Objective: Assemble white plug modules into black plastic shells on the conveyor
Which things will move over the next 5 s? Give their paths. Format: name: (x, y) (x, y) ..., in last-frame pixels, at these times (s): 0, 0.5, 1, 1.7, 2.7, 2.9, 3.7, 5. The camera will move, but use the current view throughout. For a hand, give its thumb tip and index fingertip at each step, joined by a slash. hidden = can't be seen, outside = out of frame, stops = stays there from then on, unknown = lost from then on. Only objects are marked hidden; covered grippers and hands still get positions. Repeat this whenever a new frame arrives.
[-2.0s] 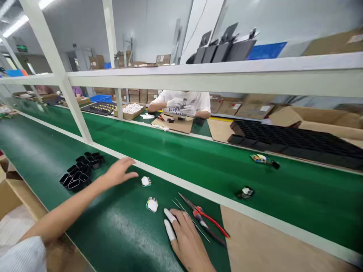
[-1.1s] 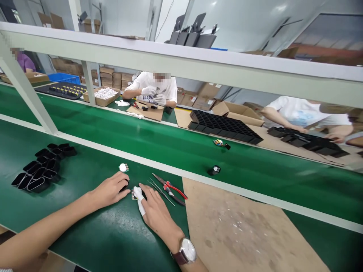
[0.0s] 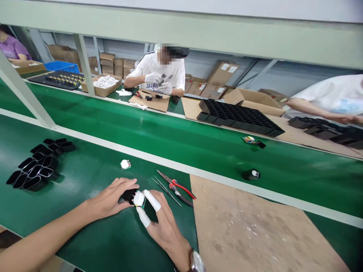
white plug module: (138, 199) (137, 199) (136, 198) (130, 194) (130, 196) (130, 197) (130, 196) (133, 195)
metal tweezers: (167, 191) (167, 191) (167, 191) (153, 189) (145, 196) (145, 200) (145, 198) (150, 190)
left hand: (131, 202)/(137, 180) (131, 201)/(138, 182) (132, 206)/(138, 183) (129, 202)/(134, 182) (131, 206)/(137, 184) (129, 203)/(137, 184) (130, 202)/(137, 183) (130, 201)/(134, 191)
right hand: (144, 207)/(143, 191) (143, 207)/(140, 190) (138, 210)/(136, 201) (158, 194)/(150, 189) (153, 203)/(147, 210) (152, 205)/(147, 212) (153, 202)/(145, 207) (154, 202)/(142, 193)

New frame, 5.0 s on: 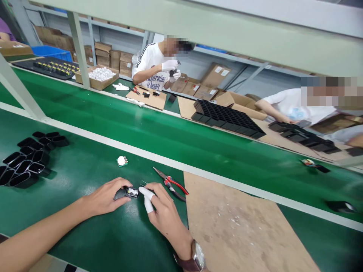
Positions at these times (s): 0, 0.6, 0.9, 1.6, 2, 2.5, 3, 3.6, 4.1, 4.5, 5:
black plastic shell: (130, 193) (133, 191) (132, 186) (128, 132) (132, 138) stops
white plug module: (133, 192) (136, 191) (135, 178) (134, 150) (133, 136) stops
black plastic shell: hidden hidden hidden hidden hidden (100, 157) (118, 182) (127, 183) (128, 188) (128, 190) (128, 192)
white plug module: (122, 161) (122, 161) (122, 161) (122, 161) (122, 161) (121, 159) (142, 185) (144, 186) (137, 192) stops
metal tweezers: (149, 187) (149, 187) (151, 186) (156, 183) (160, 184) stops
left hand: (128, 198)/(131, 187) (129, 197)/(133, 200) (124, 175)/(123, 176) (114, 129)/(115, 124) (81, 139)/(80, 135) (102, 159)/(105, 159) (124, 191)/(123, 182) (127, 196)/(132, 172) (125, 193)/(135, 175) (124, 193)/(137, 174) (127, 196)/(138, 177)
right hand: (152, 198)/(140, 189) (153, 193)/(144, 181) (158, 193)/(148, 181) (156, 191)/(149, 182) (156, 192)/(147, 183) (118, 167)/(121, 160) (152, 195)/(141, 181) (149, 191)/(147, 180) (143, 199)/(142, 185) (142, 199)/(140, 183) (142, 200)/(141, 181)

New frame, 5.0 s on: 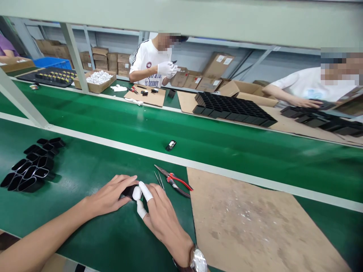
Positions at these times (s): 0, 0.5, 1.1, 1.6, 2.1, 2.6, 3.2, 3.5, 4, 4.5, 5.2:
white plug module: (137, 193) (138, 193) (137, 193) (131, 192) (128, 191) (127, 193) stops
metal tweezers: (160, 181) (160, 181) (160, 181) (160, 181) (160, 181) (142, 194) (140, 194) (140, 195) (139, 193) stops
left hand: (128, 195)/(138, 176) (131, 195)/(137, 175) (129, 195)/(137, 176) (130, 199)/(137, 177) (127, 199)/(133, 173) (129, 205)/(134, 178) (129, 204)/(134, 178) (127, 201)/(134, 177) stops
right hand: (142, 198)/(139, 180) (144, 200)/(140, 181) (143, 199)/(139, 182) (140, 202)/(135, 193) (144, 195)/(140, 184) (152, 200)/(143, 193) (152, 203)/(145, 206) (151, 200)/(143, 198) (145, 193)/(140, 197) (149, 198)/(143, 202) (147, 195)/(143, 201)

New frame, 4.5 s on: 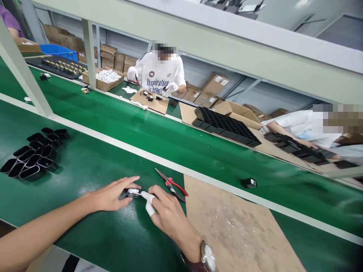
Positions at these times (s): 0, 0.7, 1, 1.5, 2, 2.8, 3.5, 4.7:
black plastic shell: (132, 193) (127, 195) (129, 194) (129, 193) (145, 193) (160, 173) (137, 133) (173, 146)
white plug module: (134, 192) (129, 193) (130, 193) (130, 192) (149, 192) (140, 145) (137, 131) (175, 144)
metal tweezers: (149, 195) (147, 193) (148, 193) (157, 188) (186, 198) stops
left hand: (130, 199)/(140, 177) (130, 199)/(140, 177) (130, 199)/(140, 177) (131, 201)/(138, 183) (132, 198)/(135, 188) (130, 167)/(127, 165) (131, 133)/(130, 132) (125, 165)/(129, 154)
right hand: (154, 198)/(147, 201) (151, 196)/(147, 201) (152, 196)/(148, 201) (163, 192)/(156, 186) (143, 196)/(139, 187) (157, 190)/(153, 180) (167, 189)/(158, 177) (164, 189)/(157, 180)

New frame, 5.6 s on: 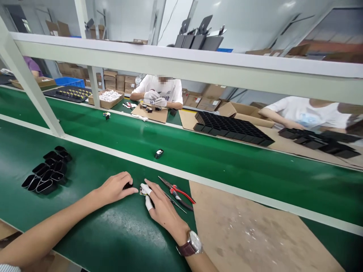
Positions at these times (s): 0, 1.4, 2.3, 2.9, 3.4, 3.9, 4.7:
black plastic shell: (128, 185) (140, 186) (144, 199) (140, 191) stops
white plug module: (144, 190) (153, 189) (155, 186) (157, 189) (149, 193) stops
left hand: (135, 189)/(131, 185) (133, 197)/(141, 194) (139, 206)/(146, 190) (137, 203)/(142, 180) (135, 198)/(143, 182) (136, 200)/(143, 183) (137, 200)/(143, 185)
right hand: (150, 197)/(142, 184) (157, 197)/(156, 186) (158, 194)/(158, 184) (160, 196)/(160, 185) (153, 202)/(149, 191) (150, 202)/(145, 192) (152, 203)/(148, 196)

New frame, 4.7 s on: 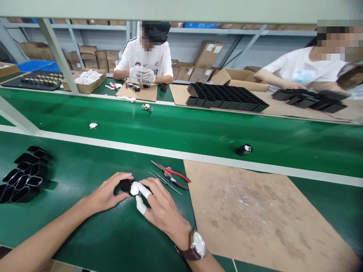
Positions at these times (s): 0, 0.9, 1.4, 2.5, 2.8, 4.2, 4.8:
black plastic shell: (126, 186) (128, 189) (131, 193) stops
metal tweezers: (166, 183) (166, 183) (166, 183) (166, 183) (166, 183) (137, 192) (151, 183)
left hand: (128, 192)/(132, 176) (129, 196)/(133, 181) (122, 160)/(126, 149) (129, 200)/(131, 187) (126, 201)/(133, 199) (128, 200)/(130, 182) (128, 201)/(132, 188)
right hand: (142, 195)/(136, 189) (134, 198)/(131, 194) (137, 196)/(132, 184) (136, 199)/(129, 192) (136, 199)/(130, 186) (146, 198)/(141, 206) (155, 184)/(147, 180)

